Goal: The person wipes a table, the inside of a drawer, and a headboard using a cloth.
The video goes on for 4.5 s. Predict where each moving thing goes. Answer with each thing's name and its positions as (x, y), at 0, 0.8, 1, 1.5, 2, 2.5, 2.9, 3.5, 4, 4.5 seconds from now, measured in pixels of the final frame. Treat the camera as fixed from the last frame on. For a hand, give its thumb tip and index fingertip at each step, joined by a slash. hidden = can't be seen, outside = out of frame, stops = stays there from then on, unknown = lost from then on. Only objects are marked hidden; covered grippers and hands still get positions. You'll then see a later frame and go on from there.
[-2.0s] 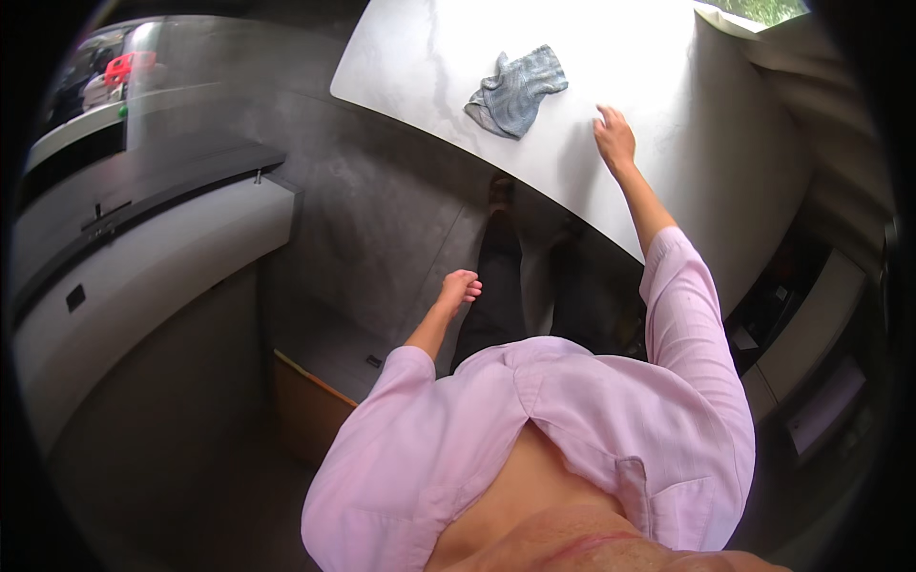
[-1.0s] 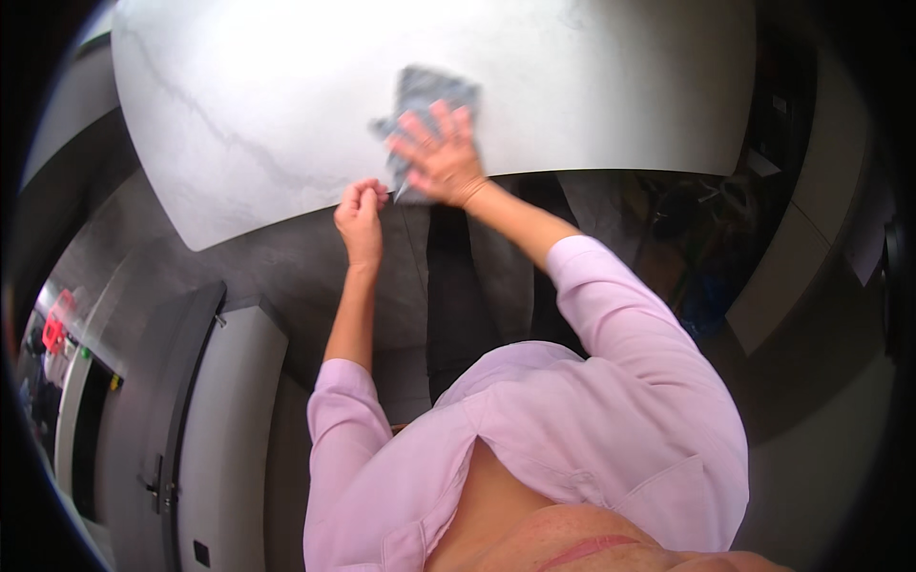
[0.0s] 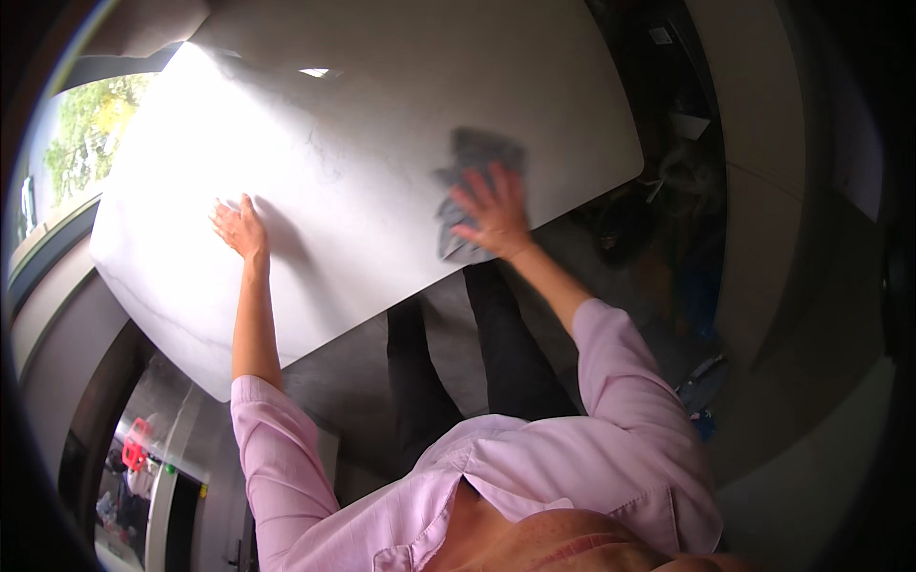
gray cleaning cloth: (479, 189) outside outside outside (175, 192) (429, 52) (284, 273) (519, 89) (472, 107) (447, 120)
left hand: (245, 194)/(217, 199) (272, 174)/(239, 191) (273, 174)/(238, 191) (287, 161)/(248, 177) (308, 160)/(268, 170) (295, 315)/(275, 288) (236, 180)/(215, 159) (313, 93)/(268, 92) (296, 93)/(258, 93) (294, 98)/(283, 72)
right hand: (459, 232)/(453, 190) outside outside outside (186, 203)/(163, 190) (422, 55)/(446, 20) (297, 305)/(268, 294) (490, 110)/(502, 73) (423, 134)/(444, 98) (425, 135)/(419, 122)

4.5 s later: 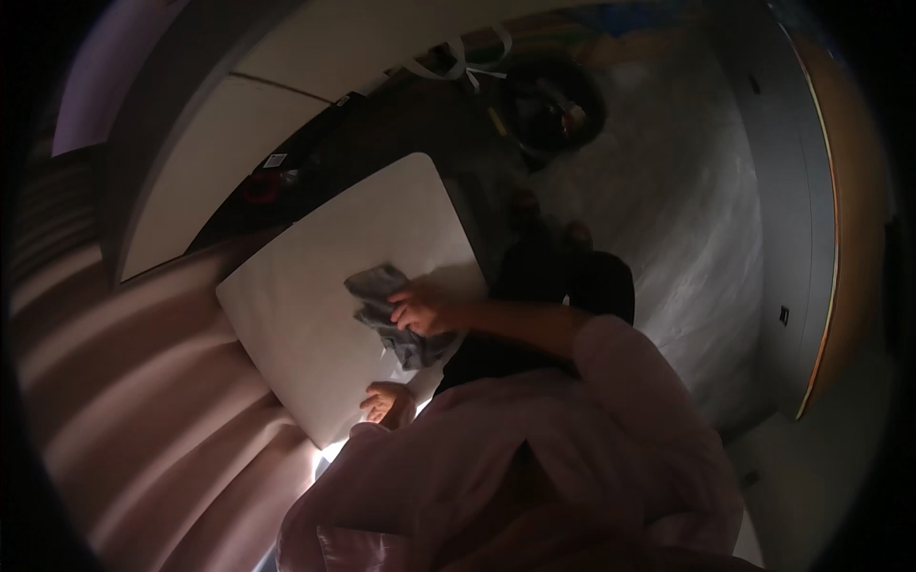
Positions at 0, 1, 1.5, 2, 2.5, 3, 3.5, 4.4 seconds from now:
left hand: (388, 379)/(367, 381) (375, 157)/(333, 137) (357, 61)/(330, 50) (308, 60)/(287, 57) (298, 56)/(289, 57) (305, 69)/(272, 74) (317, 96)/(295, 60) (445, 336)/(414, 299)
right hand: (413, 326)/(403, 328) (585, 253)/(585, 252) (577, 250)/(565, 249) (595, 240)/(580, 239) (601, 239)/(587, 238) (604, 241)/(591, 239) (606, 243)/(594, 240) (592, 240)/(584, 242)

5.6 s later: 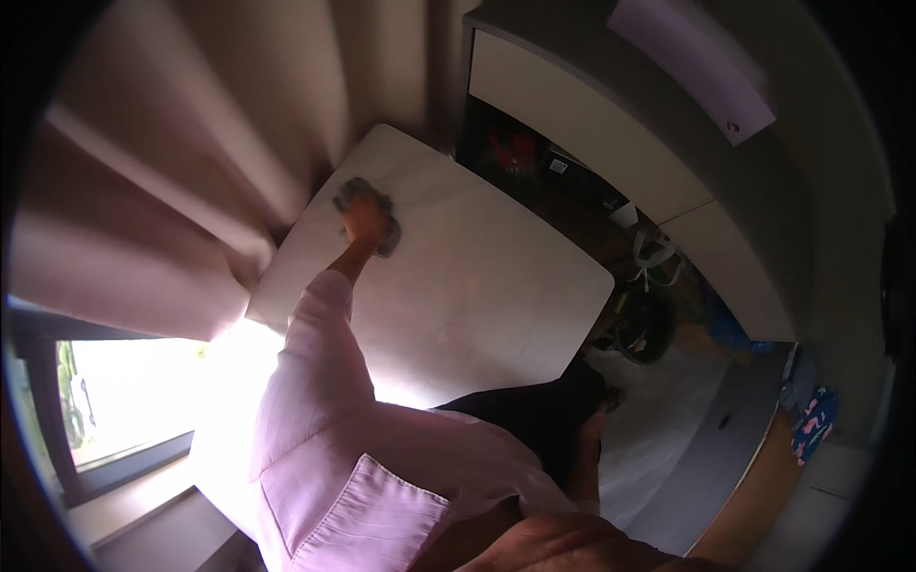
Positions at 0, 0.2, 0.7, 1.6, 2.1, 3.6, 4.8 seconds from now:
gray cleaning cloth: (368, 214) (432, 195) (581, 107) (582, 103) (634, 203) (748, 281) (770, 326)
left hand: (382, 209)/(370, 203) (427, 183)/(425, 179) (598, 110)/(573, 85) (614, 126)/(583, 91) (614, 212)/(627, 214) (683, 126)/(680, 102) (684, 126)/(677, 110)
right hand: (580, 412)/(584, 405) (697, 345)/(709, 329) (747, 217)/(756, 205) (751, 217)/(758, 204) (744, 215)/(752, 202) (755, 280)/(764, 304) (782, 326)/(778, 315)

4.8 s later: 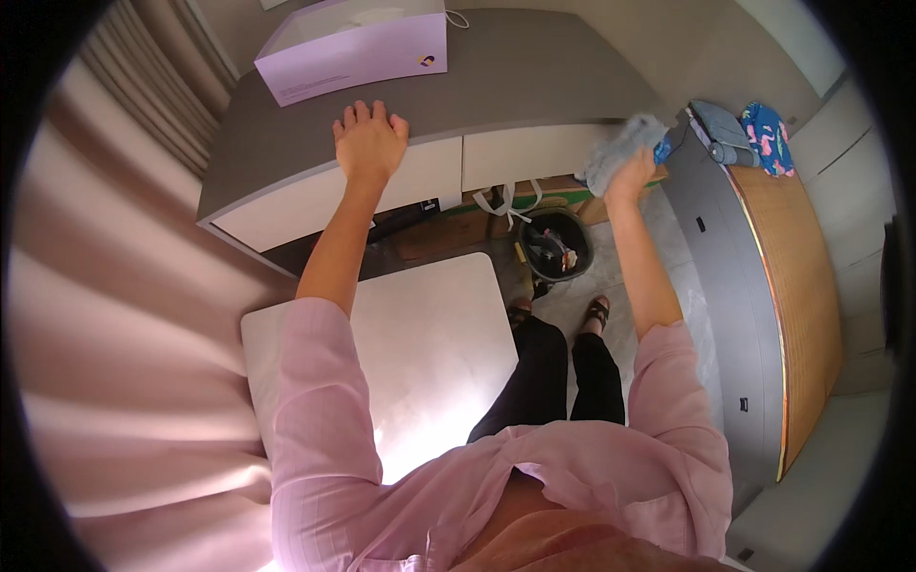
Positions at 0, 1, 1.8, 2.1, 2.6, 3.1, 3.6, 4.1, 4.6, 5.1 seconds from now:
gray cleaning cloth: (623, 152) (564, 100) (567, 110) (581, 108) (639, 132) (715, 230) (721, 237) (722, 240) (720, 238) (716, 233)
gray drawer with beige front: (551, 152) (551, 152) (539, 155) (557, 185) (586, 277) (603, 295) (599, 303) (597, 308) (613, 272) (605, 281)
left hand: (390, 115)/(377, 108) (459, 187)/(434, 151) (485, 184)/(487, 182) (493, 227)/(494, 226) (528, 313)/(529, 314) (539, 332)/(540, 330) (532, 335)/(537, 329) (466, 342)/(475, 337) (499, 318)/(492, 292) (514, 332)/(495, 297)
right hand: (634, 138)/(623, 133) (562, 86)/(568, 76) (580, 82)/(584, 97) (593, 76)/(582, 77) (644, 104)/(627, 93) (737, 198)/(721, 196) (749, 216)/(724, 202) (749, 219)/(728, 208) (744, 214)/(722, 207) (738, 211)/(727, 203)

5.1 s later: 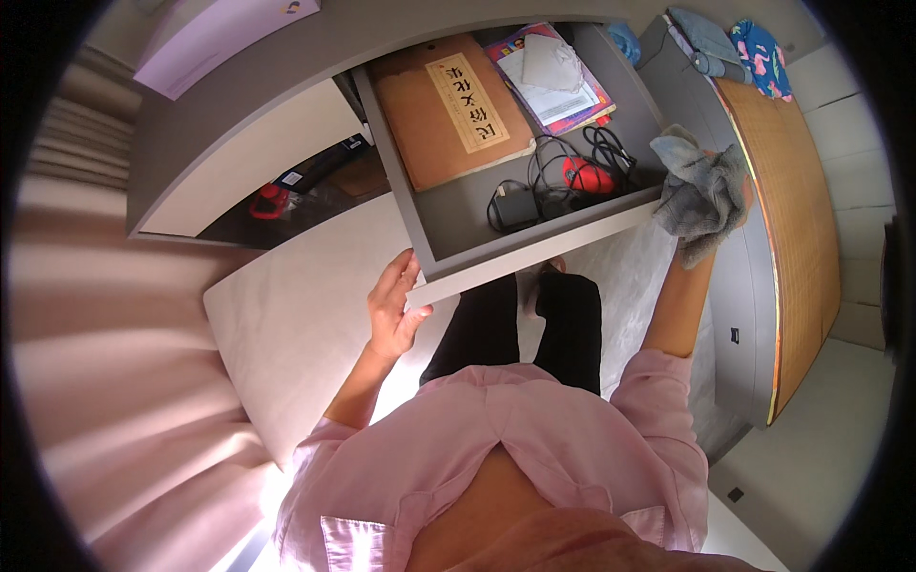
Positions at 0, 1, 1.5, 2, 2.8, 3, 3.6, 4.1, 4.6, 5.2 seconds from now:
gray cleaning cloth: (701, 192) (579, 338) (560, 341) (536, 343) (534, 347) (531, 345) (503, 341) (435, 379) (422, 386) (416, 391)
gray drawer with beige front: (538, 250) (413, 229) stops
gray drawer with beige front: (250, 154) (250, 154) (250, 154) (257, 168) (324, 400) (326, 434) (322, 457) stops
silver smartphone: hidden hidden hidden hidden (251, 313) (251, 313) hidden hidden hidden (308, 222)
tangled charging cables: hidden hidden hidden hidden (250, 360) (250, 360) (250, 360) (250, 360) (250, 360) (288, 330)
left hand: (429, 308)/(416, 260) (346, 148)/(359, 165) (295, 199)/(308, 182) (250, 190)/(275, 167) (321, 356)/(331, 333) (325, 375)/(338, 353) (327, 393)/(347, 386) (199, 445)/(204, 434) (293, 197)/(268, 172) (302, 242)/(299, 219)
right hand: (733, 170)/(720, 157) (550, 324)/(564, 325) (533, 334)/(545, 332) (525, 336)/(535, 334) (513, 341)/(519, 337) (503, 342)/(508, 336) (456, 358)/(451, 316) (441, 362)/(412, 330) (429, 369)/(409, 347) (427, 377)/(402, 355)

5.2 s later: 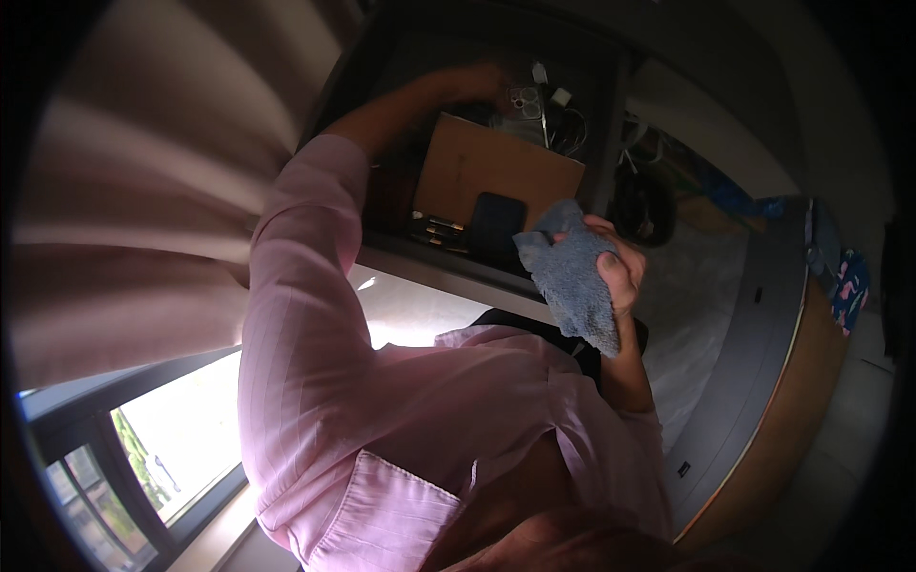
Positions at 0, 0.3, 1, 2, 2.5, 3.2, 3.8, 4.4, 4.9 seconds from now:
gray cleaning cloth: (570, 272) (569, 270) (568, 268) (567, 269) (566, 268) (566, 266) (566, 265) (589, 259) (536, 76)
small white and red tube: hidden hidden (468, 102) (486, 95) (477, 104) (494, 109) (487, 100) hidden hidden
silver smartphone: (521, 109) (506, 143) (529, 149) (510, 150) stops
tangled charging cables: (564, 126) (555, 160) stops
left hand: (510, 115)/(513, 101) (499, 166)/(501, 155) (536, 175)/(547, 130) (499, 80)/(501, 69) (499, 74)/(516, 96) (505, 85)/(543, 109) (504, 104)/(503, 103) (519, 173)/(504, 137) (520, 184)/(513, 144)
right hand: (608, 256)/(572, 238) (605, 256)/(571, 237) (606, 254)/(571, 238) (606, 253)/(570, 236) (607, 251)/(569, 234) (610, 249)/(569, 234) (608, 248)/(569, 233) (625, 240)/(609, 227) (554, 104)/(568, 89)

